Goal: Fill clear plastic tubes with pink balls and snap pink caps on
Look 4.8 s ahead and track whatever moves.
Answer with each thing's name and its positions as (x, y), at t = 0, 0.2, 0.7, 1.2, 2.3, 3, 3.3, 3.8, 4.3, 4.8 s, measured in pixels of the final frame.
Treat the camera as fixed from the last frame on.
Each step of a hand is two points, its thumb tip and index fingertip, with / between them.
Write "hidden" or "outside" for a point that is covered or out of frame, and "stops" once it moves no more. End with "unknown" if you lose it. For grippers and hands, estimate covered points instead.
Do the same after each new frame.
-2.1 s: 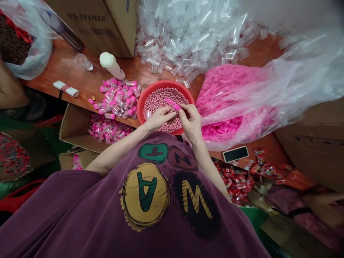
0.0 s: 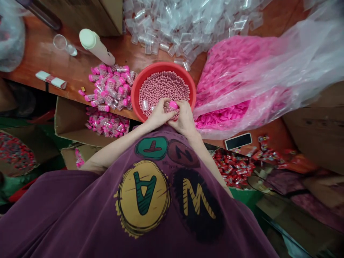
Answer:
clear plastic tube: (145, 105) (145, 105) (145, 105) (146, 103) hidden (164, 98) (159, 101) (159, 106) (160, 108) (161, 111)
left hand: (177, 111)/(173, 103) (177, 107)/(176, 106) (174, 106)/(171, 113) (112, 79)/(106, 73) (158, 92)/(160, 93) (164, 101)/(172, 97) (161, 87)/(169, 102) (160, 86)/(161, 107) (166, 95)/(161, 113) (164, 92)/(163, 112)
right hand: (169, 117)/(172, 102) (168, 117)/(171, 101) (163, 118)/(166, 108) (147, 105)/(151, 103) (166, 110)/(165, 111) (172, 99)/(168, 92) (162, 107)/(159, 97) (159, 108)/(164, 106) (158, 115)/(161, 113) (160, 116)/(163, 112)

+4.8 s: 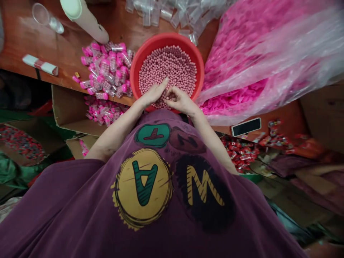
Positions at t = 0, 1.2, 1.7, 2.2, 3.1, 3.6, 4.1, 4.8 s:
clear plastic tube: (165, 95) (175, 94) (177, 94) (178, 97) (176, 99) (176, 99) (157, 87) (155, 92)
left hand: (169, 73)/(167, 98) (175, 99)/(181, 91) (178, 101)/(182, 91) (181, 95)/(182, 95) (181, 92)/(179, 97) (180, 99)/(177, 96) (163, 74)/(161, 79) (162, 88)/(156, 88)
right hand: (164, 102)/(167, 97) (182, 90)/(177, 88) (183, 91)/(180, 90) (182, 94)/(180, 93) (181, 96)/(179, 96) (179, 98)/(177, 95) (180, 96)/(177, 96) (197, 96)/(193, 94)

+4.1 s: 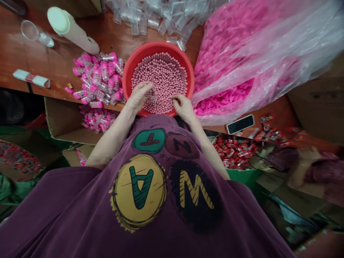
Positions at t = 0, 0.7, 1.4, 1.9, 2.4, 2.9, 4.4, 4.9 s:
clear plastic tube: (149, 93) (147, 98) (173, 98) (170, 96) (172, 99) stops
pink cap: hidden hidden (205, 106) (180, 104) (176, 91) (175, 93) (174, 95) (172, 94)
left hand: (154, 81)/(152, 86) (154, 95)/(148, 94) (180, 102)/(177, 97) (179, 99)/(172, 91) (179, 93)/(176, 96) (181, 91)/(176, 98) (181, 96)/(178, 97) (173, 100)/(174, 96)
right hand: (172, 100)/(170, 100) (189, 99)/(185, 98) (205, 107)/(205, 103) (182, 96)/(178, 101) (177, 92)/(177, 92) (179, 95)/(173, 95) (167, 107)/(171, 92) (167, 105)/(168, 91)

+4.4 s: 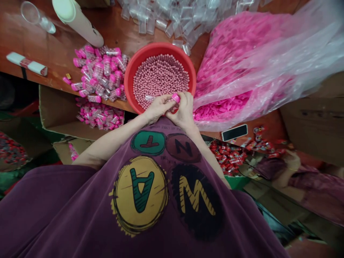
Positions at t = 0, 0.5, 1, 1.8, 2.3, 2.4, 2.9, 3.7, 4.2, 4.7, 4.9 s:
clear plastic tube: (173, 103) (172, 102) (175, 104) (166, 105) hidden hidden hidden hidden hidden hidden hidden
pink cap: (176, 97) (174, 96) (178, 97) (167, 98) hidden hidden hidden hidden hidden hidden hidden
clear plastic tube: (149, 98) (149, 98) (149, 98) (149, 98) (153, 98) (154, 98) (157, 96) (164, 92) (161, 98) stops
left hand: (182, 99)/(180, 99) (174, 102)/(175, 98) (177, 98)/(177, 101) (167, 98)/(169, 103) unknown
right hand: (167, 108)/(173, 94) (168, 106)/(170, 93) (168, 109)/(175, 91) (161, 110)/(165, 97) (154, 100)/(152, 97) (155, 100)/(153, 95) (159, 97)/(159, 97) (175, 97)/(172, 94) (171, 96)/(164, 94) (169, 99)/(168, 97) (169, 103)/(166, 96)

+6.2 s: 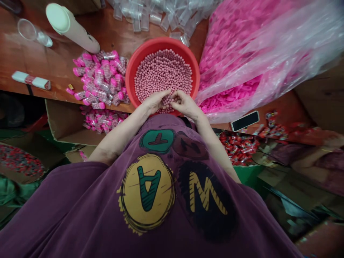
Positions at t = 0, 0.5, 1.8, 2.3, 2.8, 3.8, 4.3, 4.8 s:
clear plastic tube: (167, 101) (164, 101) (183, 97) (184, 98) (183, 96) (179, 101) (180, 98) (182, 98)
left hand: (174, 86)/(172, 95) (173, 92)/(168, 96) (190, 95)/(189, 95) (191, 92)/(188, 94) (192, 92)/(188, 95) (188, 94)/(183, 99) (189, 93)/(185, 96) (190, 100)/(186, 97)
right hand: (171, 104)/(171, 99) (183, 101)/(184, 96) (193, 89)/(188, 92) (191, 93)/(187, 94) (192, 94)/(186, 95) (186, 96)/(181, 97) (193, 94)/(193, 88) (190, 97)/(189, 99)

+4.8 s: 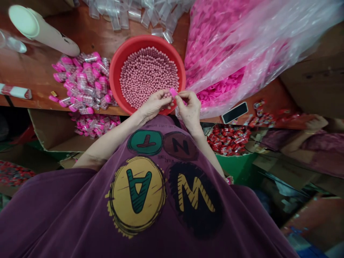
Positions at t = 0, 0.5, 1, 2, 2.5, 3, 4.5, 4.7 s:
clear plastic tube: (169, 97) (165, 99) (170, 98) (170, 101) (166, 101) (117, 86) hidden hidden
pink cap: (173, 92) (169, 95) (175, 93) (172, 95) (167, 95) (120, 79) hidden hidden
handful of clear plastic tubes: hidden hidden hidden hidden hidden hidden (164, 20) (166, 10)
left hand: (176, 97)/(173, 95) (176, 104)/(171, 97) (178, 92)/(175, 98) (174, 97)/(172, 100) (170, 93)/(166, 101) (123, 81)/(123, 82) outside/(154, 13) outside/(168, 4)
right hand: (176, 95)/(176, 97) (170, 101)/(166, 96) (179, 95)/(182, 85) (166, 105)/(170, 93) (161, 106)/(165, 95) (158, 102)/(158, 95) (171, 8)/(176, 23) unknown

